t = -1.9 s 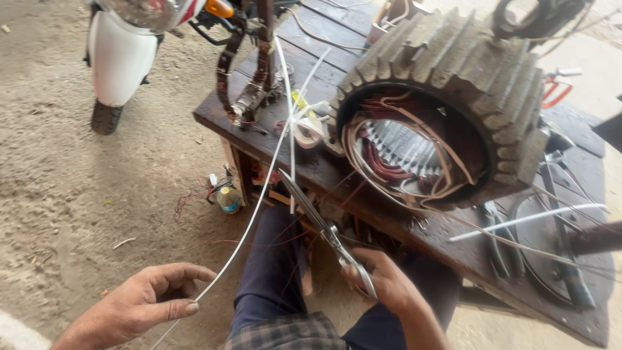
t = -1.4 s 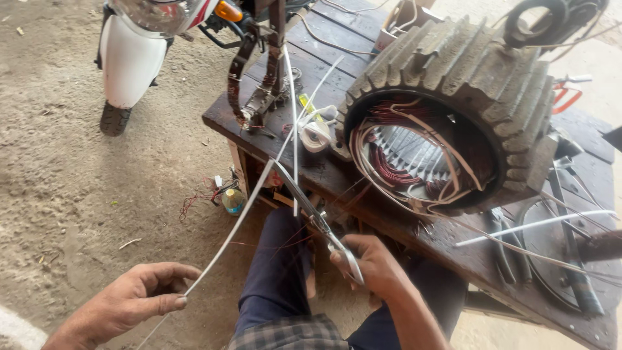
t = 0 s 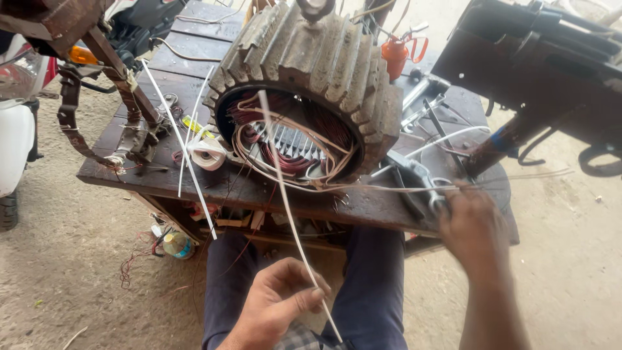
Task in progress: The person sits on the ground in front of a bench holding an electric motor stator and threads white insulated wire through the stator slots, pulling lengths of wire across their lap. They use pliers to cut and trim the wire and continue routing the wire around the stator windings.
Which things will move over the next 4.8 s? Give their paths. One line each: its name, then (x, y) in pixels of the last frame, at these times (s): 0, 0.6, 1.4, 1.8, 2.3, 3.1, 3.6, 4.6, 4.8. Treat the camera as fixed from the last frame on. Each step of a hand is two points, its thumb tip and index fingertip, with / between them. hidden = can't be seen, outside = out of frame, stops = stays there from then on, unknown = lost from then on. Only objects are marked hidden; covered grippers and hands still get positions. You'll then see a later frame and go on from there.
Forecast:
long thin white insulating sleeve: (292, 224) (322, 174) (331, 185) (355, 182) (390, 192) outside outside outside outside
reddish copper lead wire strands: hidden hidden hidden hidden (341, 258) (330, 266) (314, 284) (306, 287) (305, 289)
left hand: (318, 293)/(316, 284) (367, 243)/(367, 231) (164, 203)/(203, 195) (206, 251)/(227, 228) (378, 332)/(388, 331) (395, 331)/(404, 329) (381, 326)/(387, 325) (370, 322)/(377, 322) (370, 325)/(377, 323)
right hand: (441, 207)/(444, 193) (352, 221)/(357, 205) (372, 156)/(376, 140) (386, 165)/(389, 147) (427, 236)/(421, 214) outside outside outside outside

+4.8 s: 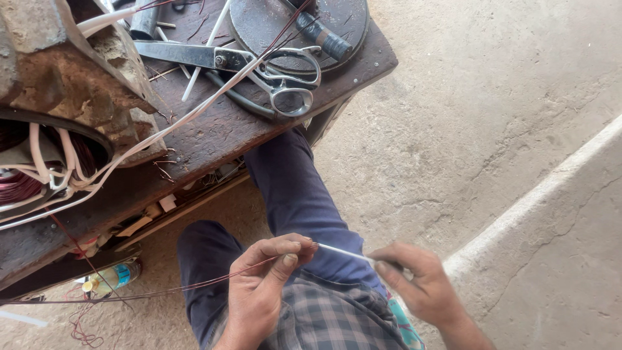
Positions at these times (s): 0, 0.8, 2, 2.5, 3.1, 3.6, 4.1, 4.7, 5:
long thin white insulating sleeve: (374, 262) (359, 260) (230, 244) (173, 212) (75, 189) (211, 187) (143, 244) (129, 247) (147, 247)
reddish copper lead wire strands: (194, 286) (165, 298) (95, 213) (48, 194) hidden hidden hidden hidden hidden
left hand: (293, 255)/(298, 249) (304, 272)/(307, 264) (131, 220)/(163, 214) (82, 187)/(120, 177) outside outside (184, 241)/(208, 231) (161, 261)/(198, 243) outside
right hand: (377, 263)/(368, 260) (326, 267)/(326, 255) (246, 244)/(245, 235) (166, 221)/(165, 207) (59, 206)/(54, 188) outside (336, 248)/(309, 236) (326, 275)/(320, 252) (306, 267)/(307, 257)

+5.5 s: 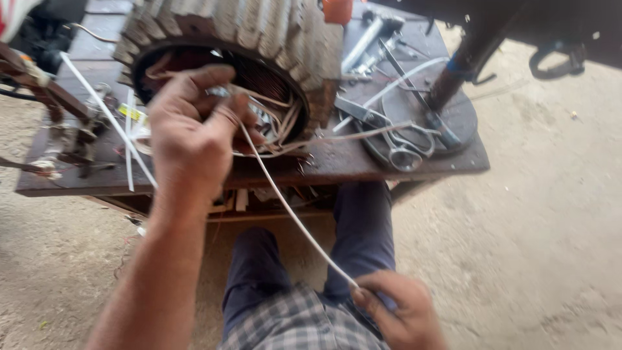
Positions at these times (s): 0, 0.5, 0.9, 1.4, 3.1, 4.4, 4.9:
long thin white insulating sleeve: (280, 196) (277, 206) (290, 200) (282, 176) (323, 86) (347, 171) (246, 159)
reddish copper lead wire strands: hidden hidden hidden (393, 295) hidden (457, 273) (372, 230)
left hand: (238, 91)/(233, 74) (202, 101)/(217, 110) (332, 260)/(348, 278) (286, 183)/(307, 199) (346, 94)/(358, 130) (336, 180)/(344, 154) (287, 214)/(280, 201)
right hand: (358, 295)/(358, 290) (390, 340)/(383, 339) (397, 332)/(399, 332) (411, 313)/(417, 312) unknown

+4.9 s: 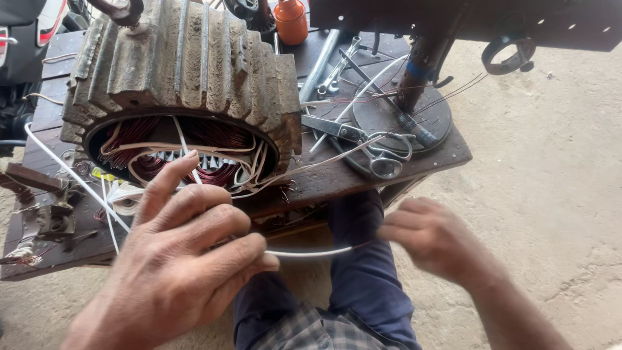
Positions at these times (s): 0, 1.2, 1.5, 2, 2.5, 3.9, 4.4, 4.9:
long thin white insulating sleeve: (219, 219) (103, 233) (111, 237) (158, 222) (115, 241) (140, 171) (127, 159) (150, 158)
reddish copper lead wire strands: (367, 244) (2, 267) hidden hidden hidden hidden hidden hidden
left hand: (272, 264)/(262, 253) (117, 258)/(90, 225) (124, 261)/(93, 226) (162, 240)/(138, 240) (117, 255)/(87, 241) (207, 191)/(200, 214) (224, 184)/(223, 191) (238, 175)/(236, 181)
right hand: (387, 231)/(384, 232) (220, 235)/(229, 181) (227, 228)/(243, 174) (238, 212)/(250, 164) (299, 151)/(297, 127) (321, 127)/(312, 108) (306, 84)/(304, 76) (296, 77)/(293, 82)

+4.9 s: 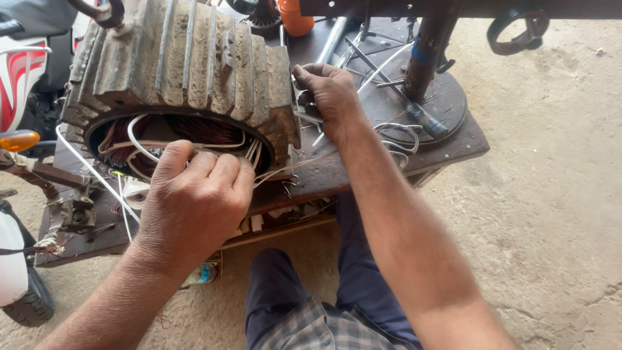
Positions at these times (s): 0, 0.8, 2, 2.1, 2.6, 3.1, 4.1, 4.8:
long thin white insulating sleeve: (151, 156) (247, 160) (236, 151) (233, 149) (229, 146) (230, 149) (225, 143) (225, 143)
shorter thin white insulating sleeve: (123, 206) (123, 206) (123, 206) (123, 206) (123, 206) (123, 206) (123, 206) (107, 189)
reddish copper lead wire strands: hidden (333, 102) (398, 85) (398, 82) (407, 92) (410, 100) (391, 50) (391, 50)
left hand: (229, 170)/(228, 177) (218, 161)/(228, 153) (224, 155)/(198, 135) (211, 154)/(192, 131) (198, 144)/(166, 131) (191, 141)/(171, 136) (171, 241)/(177, 243) (138, 222)/(143, 235)
right hand: (297, 70)/(294, 75) (337, 76)/(329, 74) (350, 93)/(345, 90) (354, 91)/(348, 89) (362, 95)/(354, 94) (353, 105)/(347, 102) (319, 260)/(317, 251) (279, 317)/(278, 303)

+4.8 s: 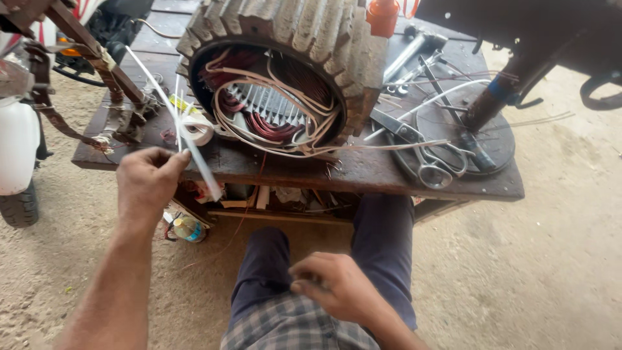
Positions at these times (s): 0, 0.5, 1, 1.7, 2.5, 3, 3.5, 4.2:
shorter thin white insulating sleeve: (177, 112) (266, 197) (340, 228) (320, 233) (443, 335) (584, 335) (357, 167) (467, 272)
thicker white insulating sleeve: (175, 115) (262, 147) stops
reddish copper lead wire: (248, 204) (248, 204) (248, 204) (291, 217) (347, 211) (352, 208) (341, 204) (359, 218)
left hand: (184, 155)/(183, 169) (285, 282)/(282, 285) (270, 225)/(267, 218) (296, 238)/(307, 243) (355, 226)/(360, 231) (368, 228)/(372, 230) (359, 220)/(366, 226) (395, 254)/(398, 259)
right hand: (294, 285)/(294, 274) (279, 243)/(274, 226) (351, 250)/(338, 252) (317, 229)/(305, 239) outside (550, 307)/(549, 301) (370, 171)/(370, 157) (467, 289)/(460, 281)

